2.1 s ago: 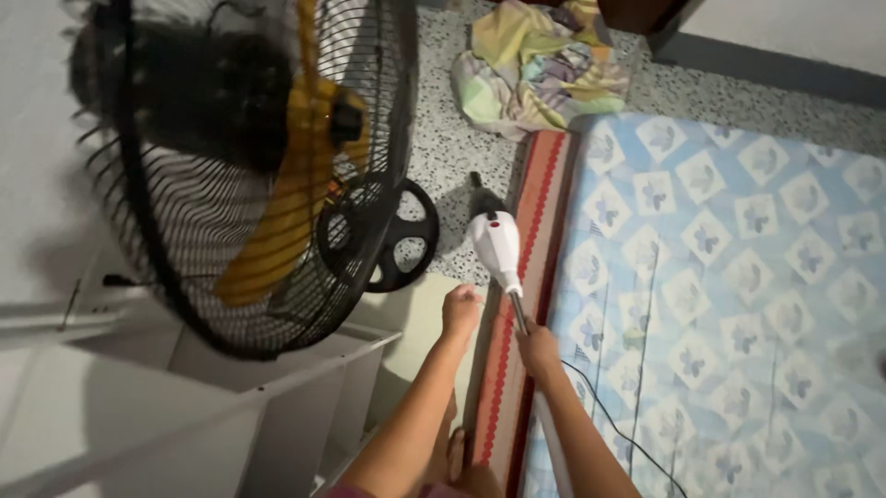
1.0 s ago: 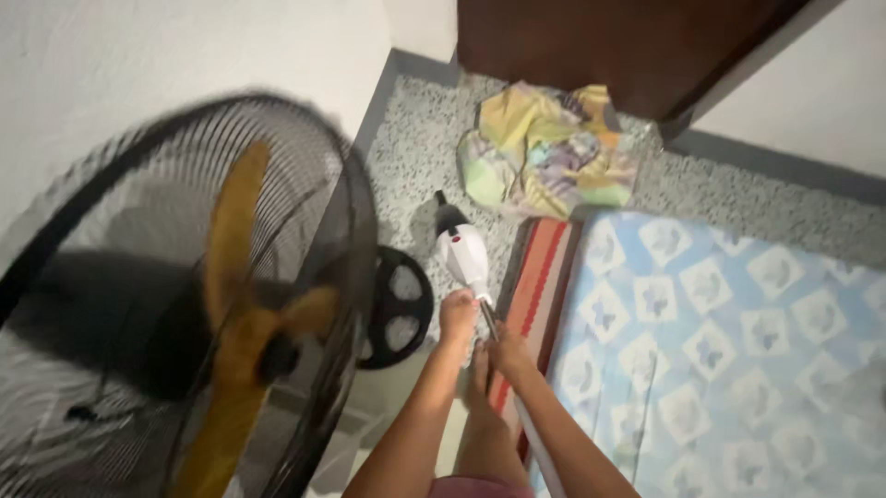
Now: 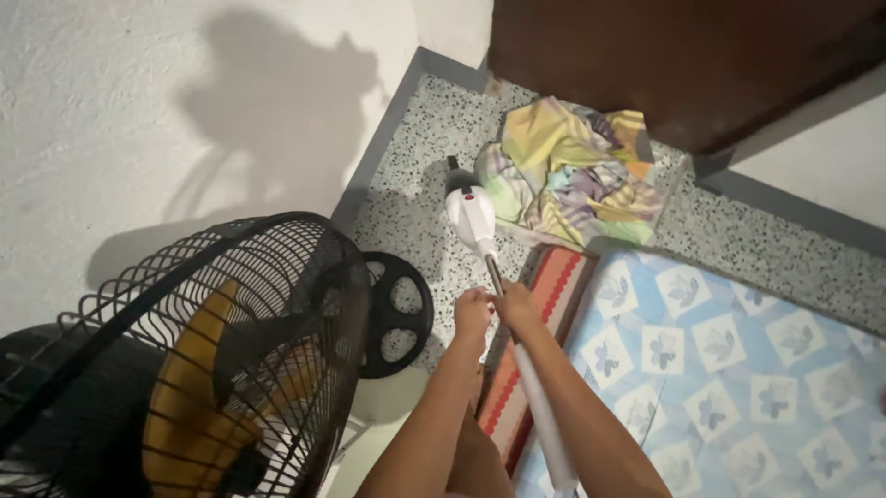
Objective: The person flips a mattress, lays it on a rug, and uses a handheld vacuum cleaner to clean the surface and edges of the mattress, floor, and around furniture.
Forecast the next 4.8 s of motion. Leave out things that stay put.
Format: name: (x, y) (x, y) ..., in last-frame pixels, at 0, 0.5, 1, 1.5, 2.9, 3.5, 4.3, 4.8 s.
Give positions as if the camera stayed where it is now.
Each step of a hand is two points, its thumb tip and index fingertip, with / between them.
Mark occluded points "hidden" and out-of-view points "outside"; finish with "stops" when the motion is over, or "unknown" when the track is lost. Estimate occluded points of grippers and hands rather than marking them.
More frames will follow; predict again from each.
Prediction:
white corded stick vacuum cleaner: (475, 225) (480, 187) (476, 126) (445, 137) (442, 272) (502, 291) (468, 389) (432, 477)
left hand: (484, 295)/(489, 291) (475, 256)/(478, 247) (471, 207)/(473, 199) (453, 227)/(454, 221) (442, 316)/(452, 316) (490, 336)/(495, 343) (451, 442)/(458, 441) outside
right hand: (495, 296)/(498, 292) (499, 259)/(506, 252) (500, 194)/(504, 186) (477, 199)/(478, 195) (477, 350)/(485, 345) (521, 386)/(525, 377) (486, 491)/(492, 465) outside

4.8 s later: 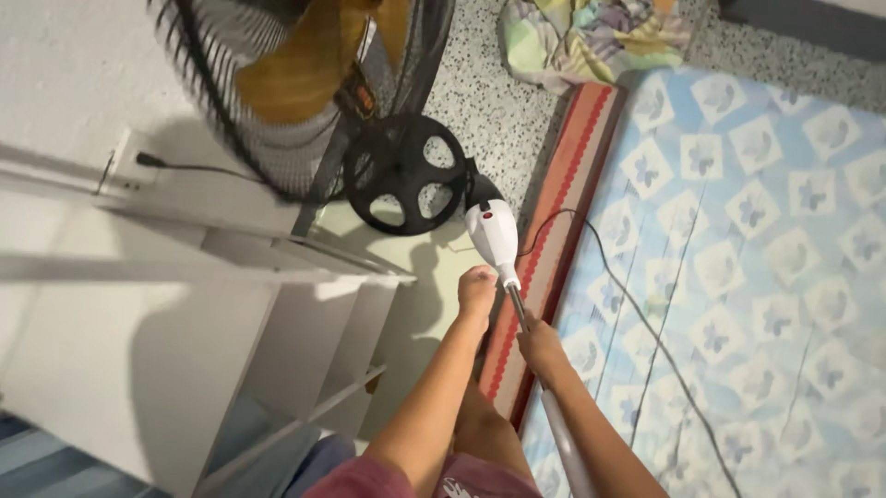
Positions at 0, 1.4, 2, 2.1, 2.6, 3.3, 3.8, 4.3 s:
white corded stick vacuum cleaner: (496, 241) (389, 255) (373, 230) (376, 222) (367, 217) (358, 227) (353, 244) (348, 233)
left hand: (493, 277)/(496, 271) (445, 269)/(454, 277) (460, 246)/(451, 238) (453, 225)/(440, 235) (427, 234)/(430, 238) (417, 239)/(422, 244) (410, 246)/(417, 246) (407, 230)/(414, 228)
right hand: (523, 335)/(525, 313) (462, 301)/(457, 290) (456, 246)/(457, 245) (460, 242)/(463, 245) (433, 254)/(437, 251) (418, 261)/(418, 259) (418, 261)/(420, 258) (418, 239)/(417, 243)

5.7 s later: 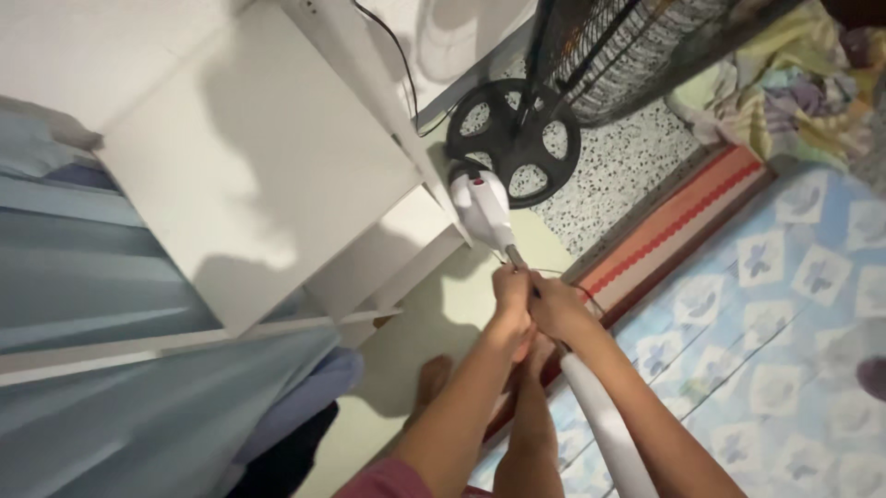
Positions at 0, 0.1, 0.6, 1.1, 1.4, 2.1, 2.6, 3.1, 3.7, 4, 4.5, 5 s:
white corded stick vacuum cleaner: (486, 212) (495, 222) (501, 283) (543, 373) (520, 421) (448, 427) (451, 394) (463, 345) (497, 381) (481, 354) (478, 385) (473, 389)
left hand: (526, 268)/(533, 271) (528, 283)/(533, 286) (523, 333)/(527, 338) (564, 426)/(566, 434) (546, 473)/(550, 480) (470, 479)/(476, 473) (478, 462)/(479, 449) (501, 408)/(502, 407) (531, 480)/(528, 465) (517, 431)/(515, 421) (538, 455)/(537, 441) (542, 454)/(540, 442)
right hand: (528, 291)/(528, 281) (527, 310)/(526, 295) (522, 373)/(521, 354) (564, 486)/(564, 457) outside outside outside (512, 463)/(509, 450) outside (520, 480)/(520, 460) outside/(539, 497) outside/(539, 488)

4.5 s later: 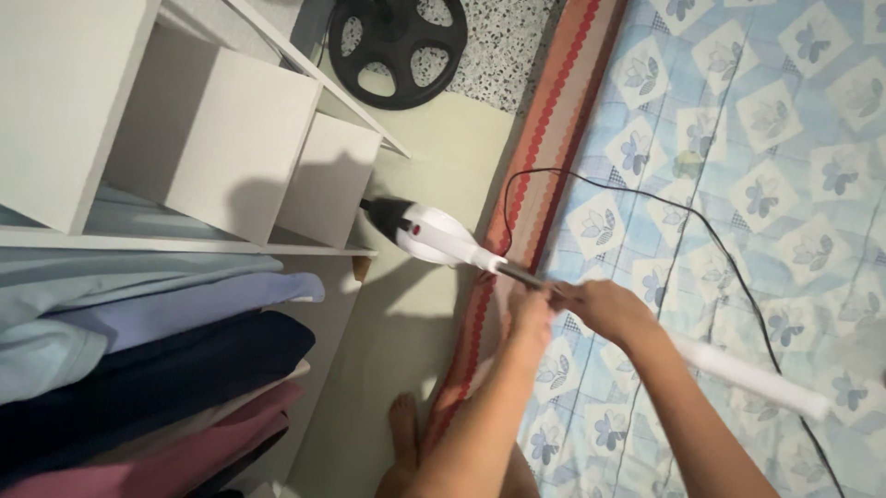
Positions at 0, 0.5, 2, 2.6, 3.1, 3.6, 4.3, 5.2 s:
white corded stick vacuum cleaner: (443, 238) (443, 246) (457, 269) (422, 362) (413, 373) (413, 379) (358, 483) outside
left hand: (549, 284)/(543, 273) (553, 281)/(547, 274) (555, 291)/(561, 296) (518, 403)/(520, 403) (508, 404)/(509, 402) (508, 396)/(509, 395) (464, 452)/(467, 447) outside
right hand: (559, 301)/(554, 303) (561, 300)/(554, 299) (597, 337)/(603, 336) outside/(530, 477) outside/(505, 476) outside/(500, 482) outside outside

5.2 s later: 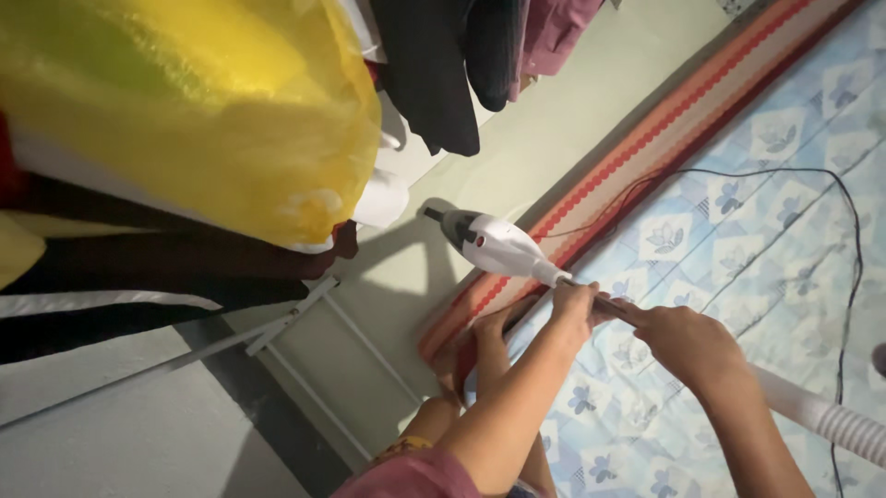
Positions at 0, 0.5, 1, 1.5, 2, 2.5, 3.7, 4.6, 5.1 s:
white corded stick vacuum cleaner: (508, 250) (449, 287) (406, 301) (361, 328) (316, 334) (273, 344) (166, 327) (167, 321) (153, 336)
left hand: (594, 285)/(589, 283) (526, 298)/(527, 297) (496, 298)/(490, 294) (461, 305)/(459, 302) (403, 299)/(404, 297) (348, 332)/(350, 329) (249, 319)/(253, 319) (236, 333)/(242, 337) (213, 349)/(222, 354)
right hand: (639, 335)/(611, 301) (567, 345)/(535, 320) (523, 351)/(493, 330) (482, 364)/(472, 346) (398, 345)/(397, 338) (371, 369)/(358, 359) (218, 390)/(221, 387) (204, 399)/(207, 402) (190, 411)/(190, 408)

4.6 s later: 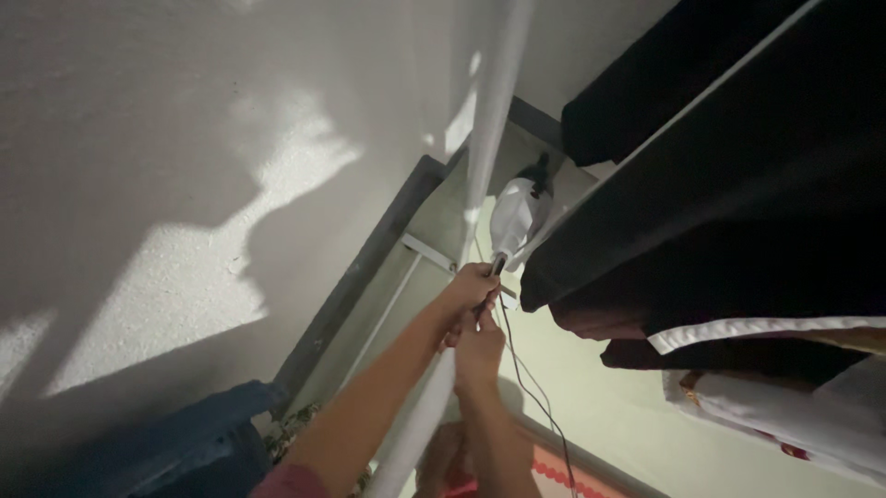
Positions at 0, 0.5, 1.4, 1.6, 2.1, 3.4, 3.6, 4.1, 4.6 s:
white corded stick vacuum cleaner: (516, 221) (504, 219) (500, 202) (503, 194) (502, 193) (532, 339) (538, 363) (567, 429) outside
left hand: (496, 278)/(496, 286) (487, 270)/(483, 282) (482, 257)/(482, 266) (481, 255)/(483, 262) (512, 262)/(514, 264) (582, 411)/(583, 414) (588, 433)/(588, 435) outside outside
right hand: (464, 310)/(457, 309) (447, 299)/(445, 293) (451, 292)/(451, 282) (455, 288)/(450, 287) (506, 304)/(499, 293) outside/(601, 473) outside outside outside

